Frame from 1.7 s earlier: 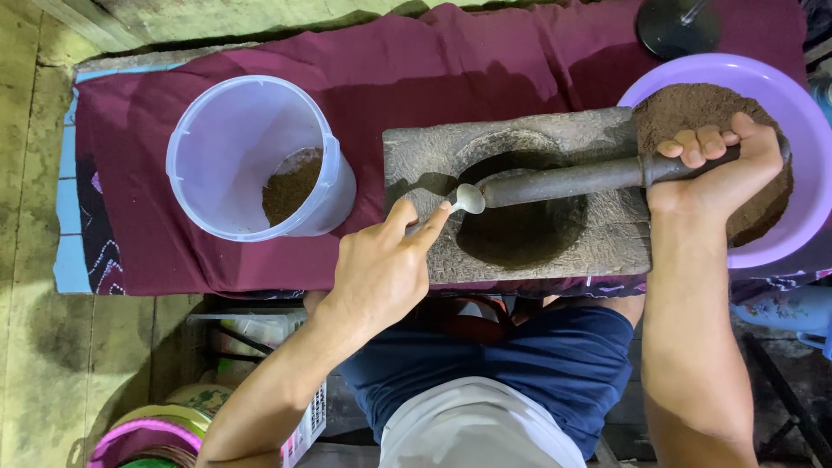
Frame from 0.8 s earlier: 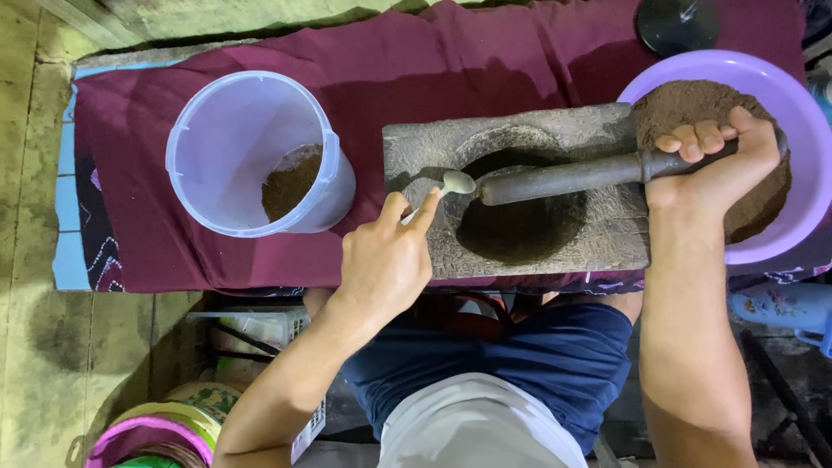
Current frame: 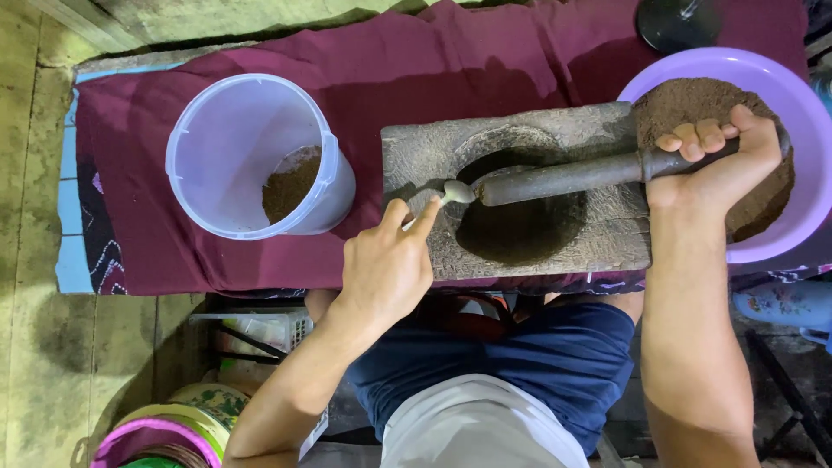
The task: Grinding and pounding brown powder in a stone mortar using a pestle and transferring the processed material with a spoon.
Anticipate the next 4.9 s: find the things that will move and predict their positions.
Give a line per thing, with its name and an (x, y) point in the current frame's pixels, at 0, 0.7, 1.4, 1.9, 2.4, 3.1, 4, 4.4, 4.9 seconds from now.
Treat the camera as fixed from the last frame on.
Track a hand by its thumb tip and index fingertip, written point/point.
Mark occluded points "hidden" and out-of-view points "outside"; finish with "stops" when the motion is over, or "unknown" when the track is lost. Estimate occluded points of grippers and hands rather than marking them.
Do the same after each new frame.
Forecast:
dark grey pestle: (627, 169) (628, 170) (652, 170) (599, 184) (574, 185) (635, 205) (582, 198) (636, 201) (603, 203)
metal spoon: (442, 200) (452, 209) (465, 119) (480, 92) (481, 97) (471, 105) (479, 100) stops
left hand: (413, 245)/(430, 195) (421, 244)/(443, 203) (429, 153)/(433, 146) (450, 131)/(458, 130) (453, 134)/(460, 136) (455, 134)/(456, 147) (459, 132)/(461, 145) (463, 131)/(462, 150) (460, 130)/(467, 140)
right hand: (751, 117)/(743, 131) (753, 118)/(743, 133) (812, 116)/(796, 139) (678, 149)/(694, 153) (622, 147)/(637, 171) (707, 169)/(699, 216) (598, 153)/(611, 188) (711, 152)/(722, 195) (655, 175)/(653, 200)

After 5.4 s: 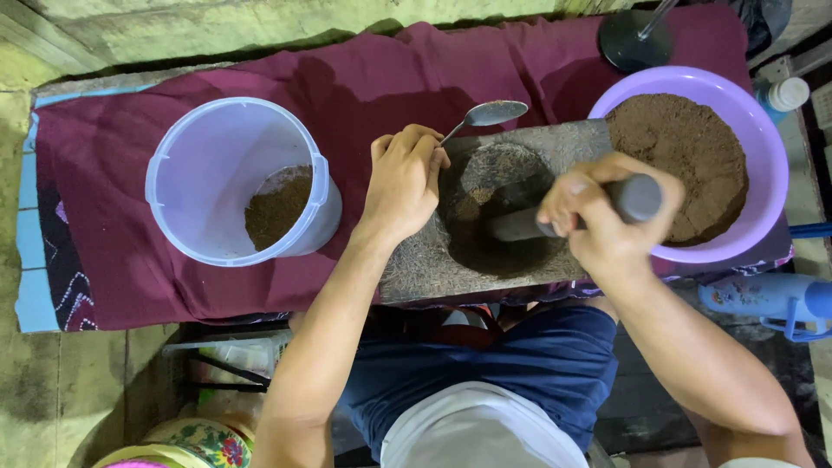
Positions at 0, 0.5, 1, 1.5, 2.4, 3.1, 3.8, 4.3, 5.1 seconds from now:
dark grey pestle: (559, 216) (547, 219) (553, 223) (552, 227) (555, 219) (591, 217) (599, 215) (578, 209) (593, 238)
right hand: (574, 193)/(578, 207) (547, 185)/(559, 218) (564, 190)/(572, 219) (568, 196)/(575, 229) (576, 178)/(584, 216) (653, 191)/(662, 200) (676, 190)/(682, 212) (629, 176)/(636, 177) (611, 204)/(614, 197)

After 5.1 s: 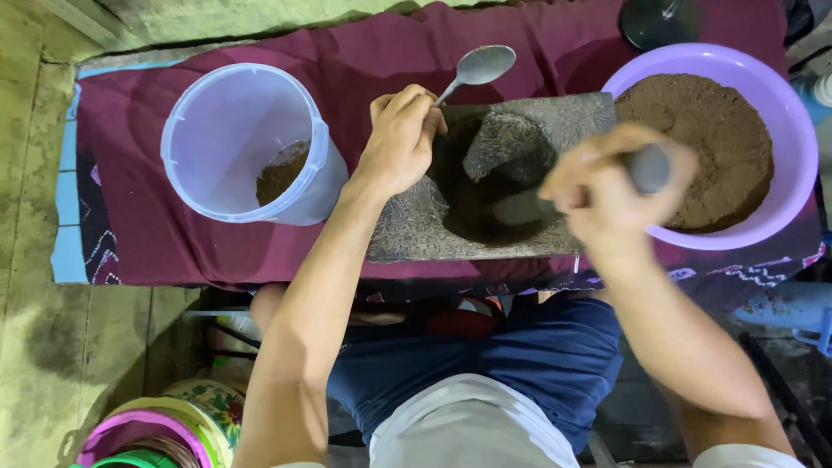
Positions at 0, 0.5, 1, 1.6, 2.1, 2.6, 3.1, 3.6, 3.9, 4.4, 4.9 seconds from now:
dark grey pestle: (569, 195) (575, 192) (593, 175) (584, 165) (565, 168) (547, 185) (537, 194) (543, 171) (555, 175) (545, 177) (545, 169)
metal spoon: (455, 83) (458, 82) (462, 85) (463, 92) (461, 98) (462, 97) (463, 94) (468, 94) (467, 90) stops
right hand: (590, 162)/(589, 151) (631, 144)/(642, 183) (667, 112)/(674, 165) (644, 135)/(646, 161) (598, 156)/(593, 169) (570, 154)/(574, 190) (546, 163)/(554, 202) (569, 139)/(568, 156) (599, 144)/(606, 161) (570, 136)/(579, 176) (578, 131)/(585, 150)

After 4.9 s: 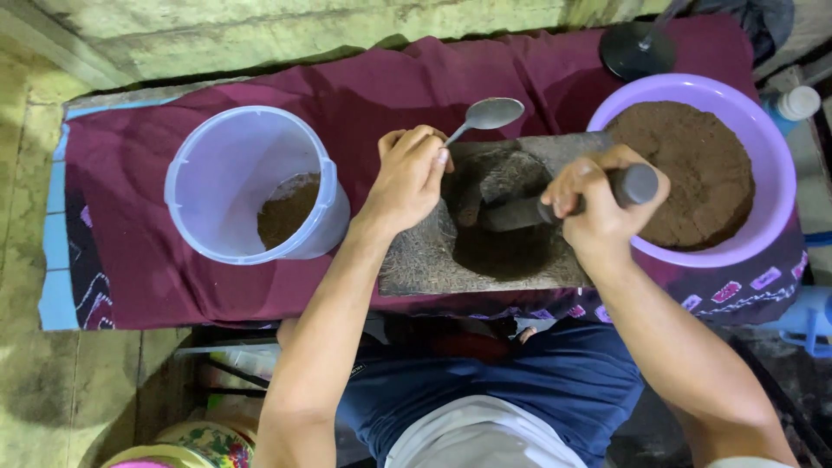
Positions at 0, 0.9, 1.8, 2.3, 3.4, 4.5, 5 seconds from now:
dark grey pestle: (553, 207) (600, 204) (558, 216) (544, 226) (596, 212) (605, 223) (562, 217)
right hand: (582, 171)/(591, 189) (664, 170)/(674, 183) (565, 180)/(582, 214) (551, 195)/(562, 222) (664, 182)/(669, 202) (671, 192)/(686, 192) (585, 194)/(594, 187)

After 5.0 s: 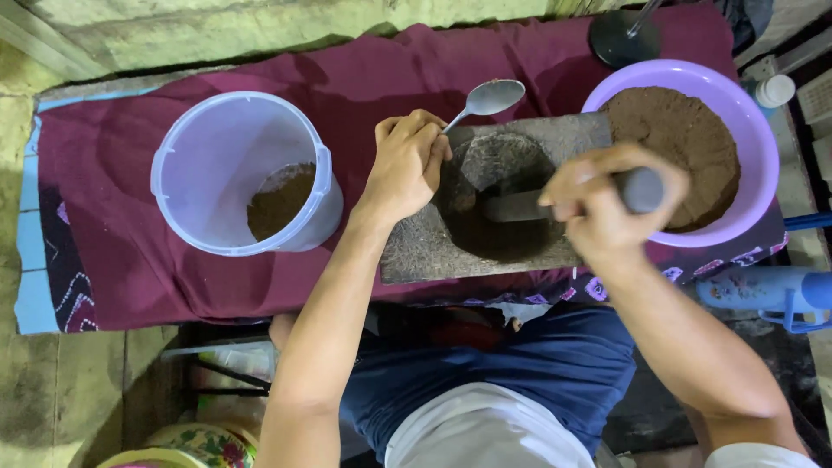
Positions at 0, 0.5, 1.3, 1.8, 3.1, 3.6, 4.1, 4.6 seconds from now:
dark grey pestle: (559, 203) (547, 199) (605, 194) (566, 201) (565, 208) (552, 210) (538, 199) (553, 194)
right hand: (582, 180)/(592, 172) (565, 171)/(568, 188) (673, 161)/(687, 155) (596, 173)/(593, 185) (589, 183)/(590, 195) (569, 168)/(576, 201) (546, 158)/(556, 190) (584, 169)/(589, 165)

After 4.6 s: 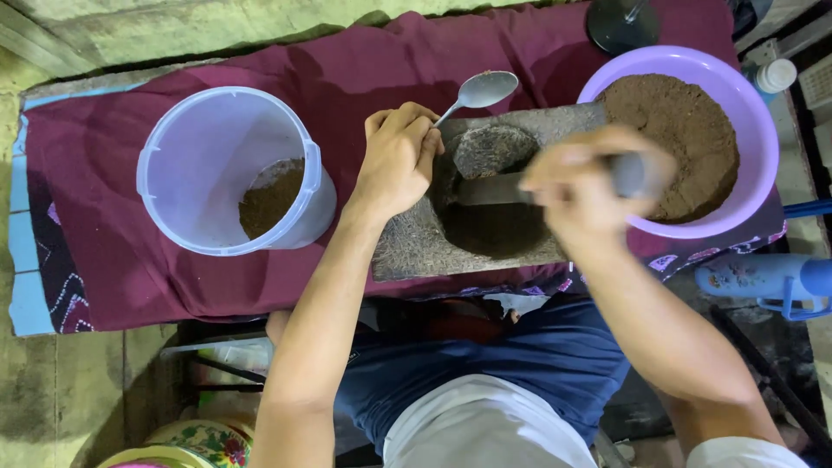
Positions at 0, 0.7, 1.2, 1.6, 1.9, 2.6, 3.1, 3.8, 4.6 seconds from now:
dark grey pestle: (539, 186) (516, 199) (517, 188) (598, 181) (542, 188) (551, 188) (544, 187) (551, 193) (566, 197)
right hand: (571, 160)/(575, 156) (521, 181)/(533, 190) (522, 154)/(532, 178) (687, 143)/(687, 167) (569, 153)/(576, 173) (574, 143)/(583, 178) (564, 150)/(568, 166) (571, 149)/(583, 185) (592, 175)/(590, 191)

